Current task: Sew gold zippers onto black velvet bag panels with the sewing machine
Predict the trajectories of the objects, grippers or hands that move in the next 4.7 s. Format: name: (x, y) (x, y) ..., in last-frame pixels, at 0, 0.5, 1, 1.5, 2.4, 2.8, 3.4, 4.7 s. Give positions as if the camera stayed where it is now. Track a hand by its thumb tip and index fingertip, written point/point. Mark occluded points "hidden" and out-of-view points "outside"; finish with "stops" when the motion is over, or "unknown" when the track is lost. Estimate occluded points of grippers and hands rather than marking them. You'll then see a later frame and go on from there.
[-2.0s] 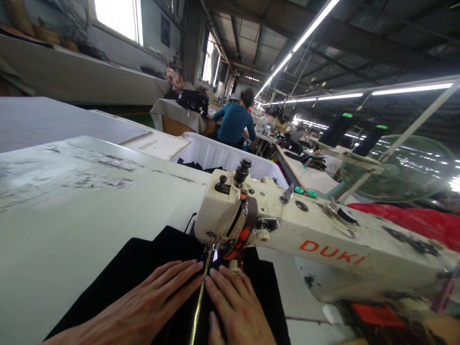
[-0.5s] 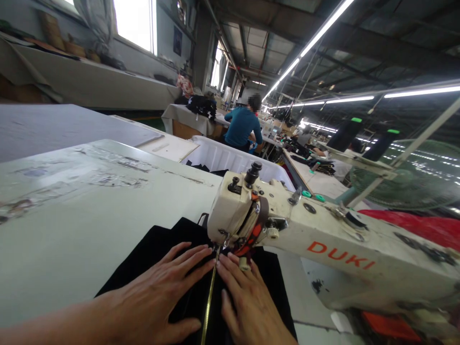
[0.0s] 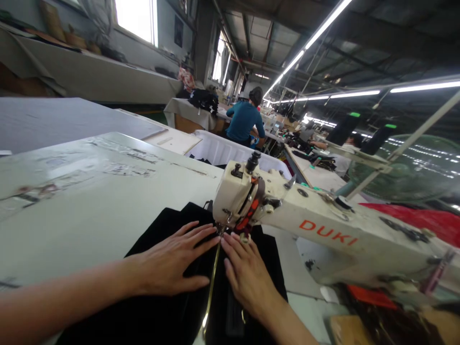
black velvet bag panel with gold zipper: (213, 266) (211, 272) (210, 276) (206, 278) (209, 278) (208, 271) (208, 271) (208, 275)
left hand: (204, 277)/(223, 238) (170, 332)/(196, 296) (167, 333)/(193, 296) outside/(204, 335) outside/(193, 327) (168, 330)/(190, 310) outside/(187, 319) outside
right hand: (229, 258)/(219, 238) outside/(204, 306) (223, 344)/(206, 320) (207, 342)/(196, 332) outside/(200, 343) (226, 323)/(211, 314) outside/(192, 334) outside/(190, 342)

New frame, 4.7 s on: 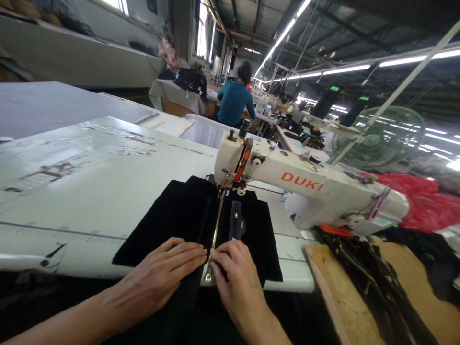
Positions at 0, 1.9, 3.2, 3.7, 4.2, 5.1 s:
black velvet bag panel with gold zipper: (214, 220) (217, 206) (208, 181) (209, 182) (208, 182) (206, 178)
right hand: (215, 262)/(206, 258) (218, 231)/(210, 226) (223, 205)/(221, 202) (226, 206)/(225, 196) (227, 197)/(227, 195) (228, 205)/(220, 200)

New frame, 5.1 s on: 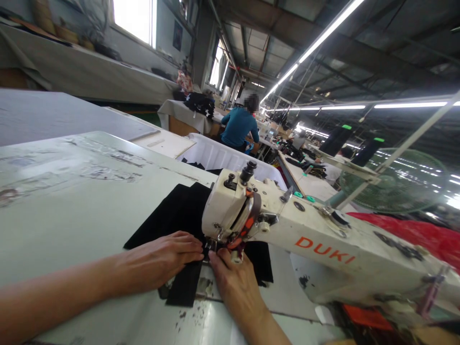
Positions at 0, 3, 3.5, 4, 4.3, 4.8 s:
black velvet bag panel with gold zipper: (194, 220) outside outside outside hidden hidden
left hand: (190, 261)/(209, 263) outside outside unknown
right hand: (217, 260)/(208, 252) (67, 302)/(72, 299) outside outside unknown

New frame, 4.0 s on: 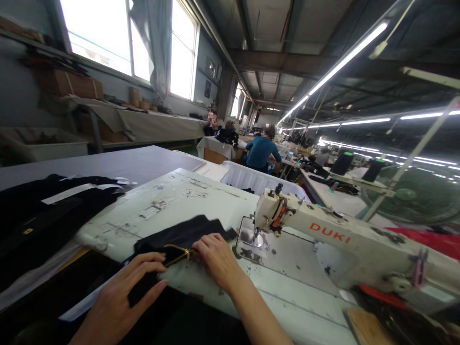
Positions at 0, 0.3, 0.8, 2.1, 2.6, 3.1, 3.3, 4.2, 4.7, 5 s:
black velvet bag panel with gold zipper: (176, 247) (205, 320) outside (253, 299) outside outside outside outside outside outside
left hand: (166, 283)/(165, 271) (210, 306)/(203, 296) (241, 325)/(244, 330) (244, 282)/(242, 287) (228, 333)/(248, 319) (221, 321)/(238, 315) (220, 327)/(232, 322) (228, 331)/(235, 334) (235, 329)/(237, 332) (236, 326)/(235, 336)
right hand: (194, 253)/(192, 251) (235, 312)/(228, 300) (266, 337)/(251, 323) unknown

